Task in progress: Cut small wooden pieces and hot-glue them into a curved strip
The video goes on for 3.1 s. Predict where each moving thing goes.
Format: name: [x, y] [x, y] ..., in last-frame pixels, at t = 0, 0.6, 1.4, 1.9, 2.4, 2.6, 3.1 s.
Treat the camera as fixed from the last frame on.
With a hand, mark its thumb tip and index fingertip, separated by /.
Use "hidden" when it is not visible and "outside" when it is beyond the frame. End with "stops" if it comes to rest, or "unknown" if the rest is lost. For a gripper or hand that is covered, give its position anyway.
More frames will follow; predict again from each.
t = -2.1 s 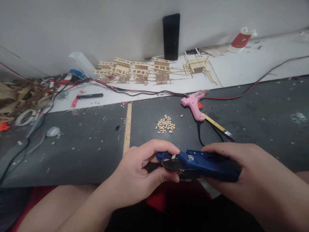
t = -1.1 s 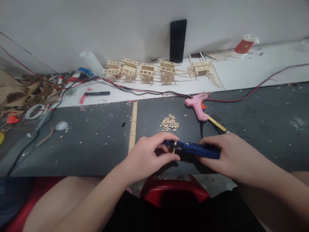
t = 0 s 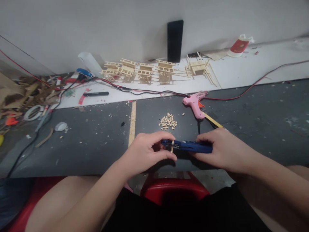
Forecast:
blue pipe cutter: [186, 146] [186, 144] [190, 124] [196, 126] [198, 127] [204, 127] [208, 134]
short wooden stick piece: [172, 147] [172, 144] [162, 142] [165, 145] [169, 151] [171, 154] hidden
left hand: [178, 157]/[174, 144] [176, 155]/[174, 141] [165, 128]/[168, 127] [161, 146]/[166, 142] [163, 127]/[164, 134] [176, 138]/[172, 141] [190, 157]/[186, 154]
right hand: [193, 151]/[202, 157] [186, 139]/[204, 153] [192, 121]/[204, 141] [200, 120]/[208, 142] [204, 128]/[210, 149] [185, 148]/[191, 151] [183, 159]/[185, 155]

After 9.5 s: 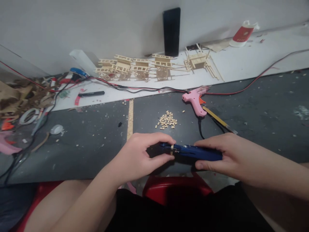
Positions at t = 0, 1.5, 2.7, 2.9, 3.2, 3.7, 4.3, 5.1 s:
blue pipe cutter: [189, 152] [182, 147] [181, 151] [183, 151] [182, 145] [183, 139] [178, 143] [183, 134]
short wooden stick piece: [172, 150] [167, 145] [166, 145] [167, 146] [167, 140] [169, 132] hidden hidden
left hand: [170, 155]/[175, 146] [166, 150]/[170, 144] [162, 148]/[169, 146] [162, 148]/[169, 146] [165, 143]/[169, 137] [162, 135]/[159, 135] [165, 142]/[166, 141] [167, 129]/[172, 128]
right hand: [192, 164]/[199, 164] [187, 150]/[199, 157] [187, 155]/[197, 157] [188, 155]/[195, 157] [187, 148]/[200, 155] [183, 142]/[200, 152] [174, 146]/[196, 154] [179, 138]/[197, 149]

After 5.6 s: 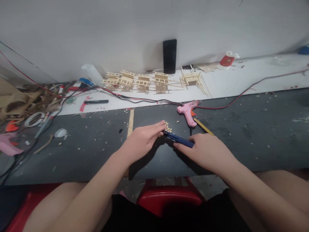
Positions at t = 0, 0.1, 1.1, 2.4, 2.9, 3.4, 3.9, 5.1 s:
blue pipe cutter: [179, 139] [180, 139] [194, 135] [186, 172] [185, 172] [185, 173] stops
short wooden stick piece: hidden hidden [174, 158] [161, 165] [165, 167] stops
left hand: [160, 133]/[169, 128] [160, 131]/[167, 126] [176, 160]/[179, 158] [161, 173]/[164, 164] [160, 179]/[169, 168] [158, 179]/[169, 168] [160, 181]/[170, 169] [160, 182]/[167, 169]
right hand: [176, 142]/[190, 154] [177, 142]/[190, 154] [171, 163]/[178, 169] [192, 180]/[183, 176] [192, 175]/[186, 178] [193, 174]/[186, 175] [194, 175]/[185, 174] [195, 176]/[191, 178]

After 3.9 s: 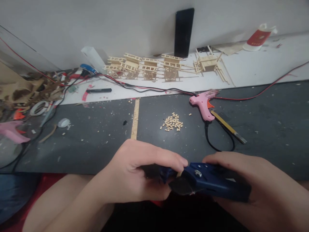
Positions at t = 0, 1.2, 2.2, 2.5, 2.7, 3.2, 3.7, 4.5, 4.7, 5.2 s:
blue pipe cutter: [204, 179] [204, 180] [187, 157] [186, 154] [183, 155] [184, 146] [189, 122] outside outside [293, 94]
short wooden stick piece: [179, 174] [178, 174] [172, 152] [171, 151] [170, 152] hidden hidden hidden hidden hidden
left hand: [172, 188]/[189, 178] [172, 190]/[185, 177] [168, 158]/[175, 151] [168, 156]/[173, 150] [167, 158]/[172, 152] [168, 147]/[173, 142] [173, 128]/[173, 122] [165, 131]/[164, 116] [167, 137]/[168, 122] [143, 129]/[139, 118]
right hand: [213, 181]/[202, 179] [215, 183]/[210, 185] [187, 163]/[205, 176] [182, 163]/[204, 173] [184, 162]/[203, 168] [186, 152]/[204, 165] [200, 129]/[205, 124] [283, 100]/[297, 92] [305, 97]/outside [285, 101]/[298, 98]

